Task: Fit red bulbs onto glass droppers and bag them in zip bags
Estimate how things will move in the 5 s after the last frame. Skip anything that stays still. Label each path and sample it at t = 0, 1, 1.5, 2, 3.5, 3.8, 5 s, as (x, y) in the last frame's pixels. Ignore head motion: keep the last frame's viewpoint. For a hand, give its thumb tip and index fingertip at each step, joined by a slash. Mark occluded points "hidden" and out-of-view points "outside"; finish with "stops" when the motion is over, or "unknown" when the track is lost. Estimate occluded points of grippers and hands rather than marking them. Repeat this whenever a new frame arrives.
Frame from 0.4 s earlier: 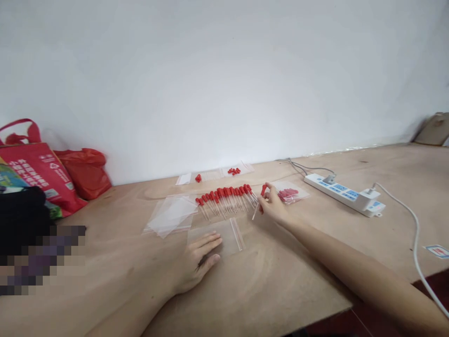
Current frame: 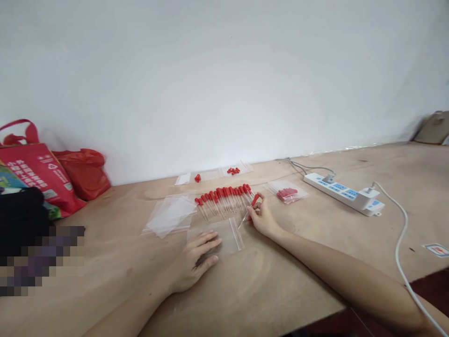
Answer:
clear zip bag: (217, 240) (212, 238) (212, 238) (219, 239) (230, 241) (229, 241) (228, 237)
glass dropper with red bulb: (250, 210) (231, 232) (229, 233) (234, 229) (234, 246) stops
glass dropper with red bulb: hidden hidden hidden hidden (242, 192) (241, 198) (235, 232)
left hand: (214, 258)/(223, 242) (213, 253)/(223, 233) (212, 252)/(222, 233) (212, 252)/(221, 233) (214, 259)/(227, 251) (214, 258)/(226, 249) (214, 257)/(224, 240)
right hand: (246, 207)/(255, 195) (237, 234)/(241, 227) (234, 236)/(239, 229) (237, 229)/(244, 224) (244, 192)/(245, 179) unknown

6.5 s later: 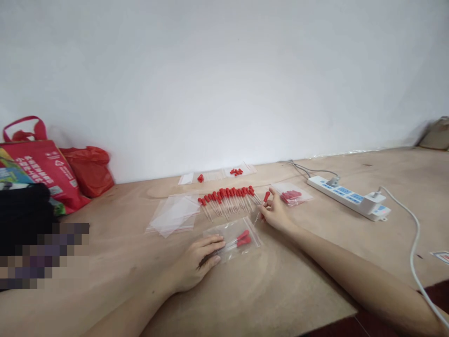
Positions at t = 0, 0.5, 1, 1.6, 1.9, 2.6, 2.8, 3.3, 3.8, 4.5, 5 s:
glass dropper with red bulb: (262, 207) (246, 220) (236, 234) (237, 234) (237, 234) (237, 234) (237, 234) hidden hidden hidden hidden
glass dropper with red bulb: hidden hidden hidden hidden hidden hidden (259, 204) (252, 211) (238, 231) (234, 236) (234, 235)
right hand: (258, 207)/(268, 189) (251, 208)/(254, 208) (245, 228)/(246, 218) (257, 202)/(257, 197) (258, 199)/(260, 193) unknown

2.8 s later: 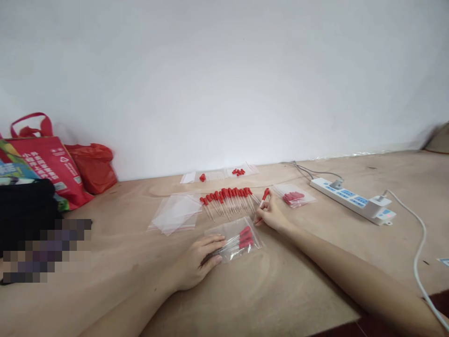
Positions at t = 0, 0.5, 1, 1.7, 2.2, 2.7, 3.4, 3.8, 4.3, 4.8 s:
glass dropper with red bulb: (261, 205) (254, 212) (239, 232) (235, 236) (235, 235) (235, 235) hidden hidden hidden hidden
glass dropper with red bulb: (269, 197) (269, 197) (269, 197) (269, 197) (267, 201) (265, 205) (244, 222) (236, 235) stops
right hand: (257, 212)/(266, 190) (253, 206)/(259, 203) (245, 221)/(249, 217) (246, 220)/(249, 226) (270, 196)/(270, 192) (263, 200)/(271, 185) (248, 212)/(248, 212) (243, 222)/(248, 223) (242, 218)/(242, 224) (243, 213)/(244, 223)

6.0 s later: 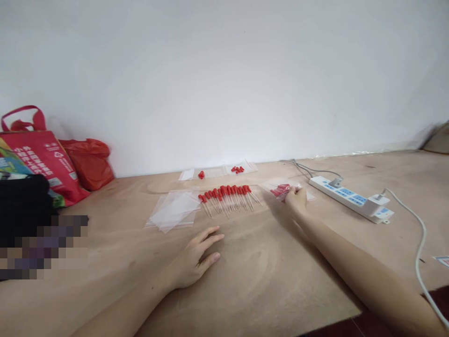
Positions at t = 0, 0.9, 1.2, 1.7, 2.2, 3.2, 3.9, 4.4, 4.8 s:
clear zip bag: hidden (175, 208) (176, 210) (207, 219) (219, 232) (220, 232) (221, 232) (219, 234) (224, 234)
glass dropper with red bulb: hidden hidden (254, 193) (250, 197) (253, 214) (245, 224) (238, 226) (230, 230) (232, 233)
left hand: (215, 254)/(225, 237) (189, 217)/(187, 208) (184, 217)/(186, 217) (201, 230)/(209, 222) (214, 254)/(221, 236) (214, 254)/(222, 238) (216, 256)/(226, 241) (216, 257)/(227, 239) (213, 258)/(227, 246)

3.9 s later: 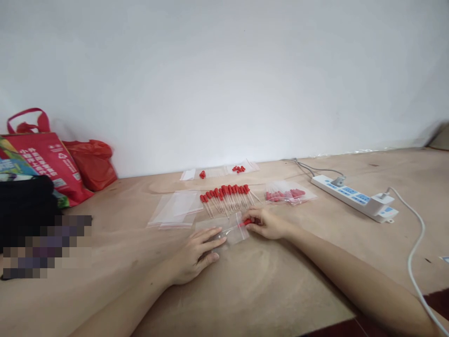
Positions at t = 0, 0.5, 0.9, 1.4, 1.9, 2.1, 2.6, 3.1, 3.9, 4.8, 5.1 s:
glass dropper with red bulb: (239, 226) (231, 229) (233, 232) (232, 234) (232, 234) (232, 234) (232, 234) (232, 234) hidden hidden hidden
glass dropper with red bulb: hidden hidden hidden hidden (251, 188) (255, 183) (258, 203) (243, 218) (232, 230) stops
glass dropper with red bulb: hidden hidden hidden hidden hidden (259, 197) (259, 197) (259, 197) hidden (262, 208) (263, 206)
right hand: (246, 227)/(242, 226) (239, 223)/(240, 224) (245, 232)/(244, 225) (256, 198)/(255, 199) (252, 194)/(251, 190) (263, 191)/(258, 184) (252, 206)/(264, 191) (245, 217)/(250, 211) (261, 196)/(260, 190) (261, 203)/(267, 196) (262, 200)/(270, 195)

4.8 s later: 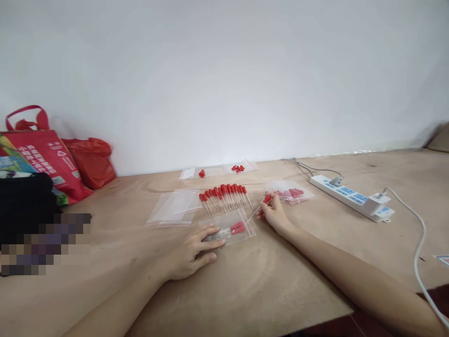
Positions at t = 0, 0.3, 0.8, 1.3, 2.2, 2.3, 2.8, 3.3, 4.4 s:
glass dropper with red bulb: (260, 207) (261, 204) (236, 222) (230, 226) hidden hidden hidden hidden hidden
glass dropper with red bulb: hidden hidden hidden (249, 197) (259, 202) (258, 204) (238, 218) (230, 226) (227, 224)
right hand: (259, 202)/(265, 195) (260, 199)/(268, 194) (243, 217)/(242, 217) (252, 201)/(250, 197) (258, 199)/(266, 191) (256, 198)/(263, 193) (238, 215)/(241, 216) (238, 220)/(240, 220) (243, 197)/(243, 191)

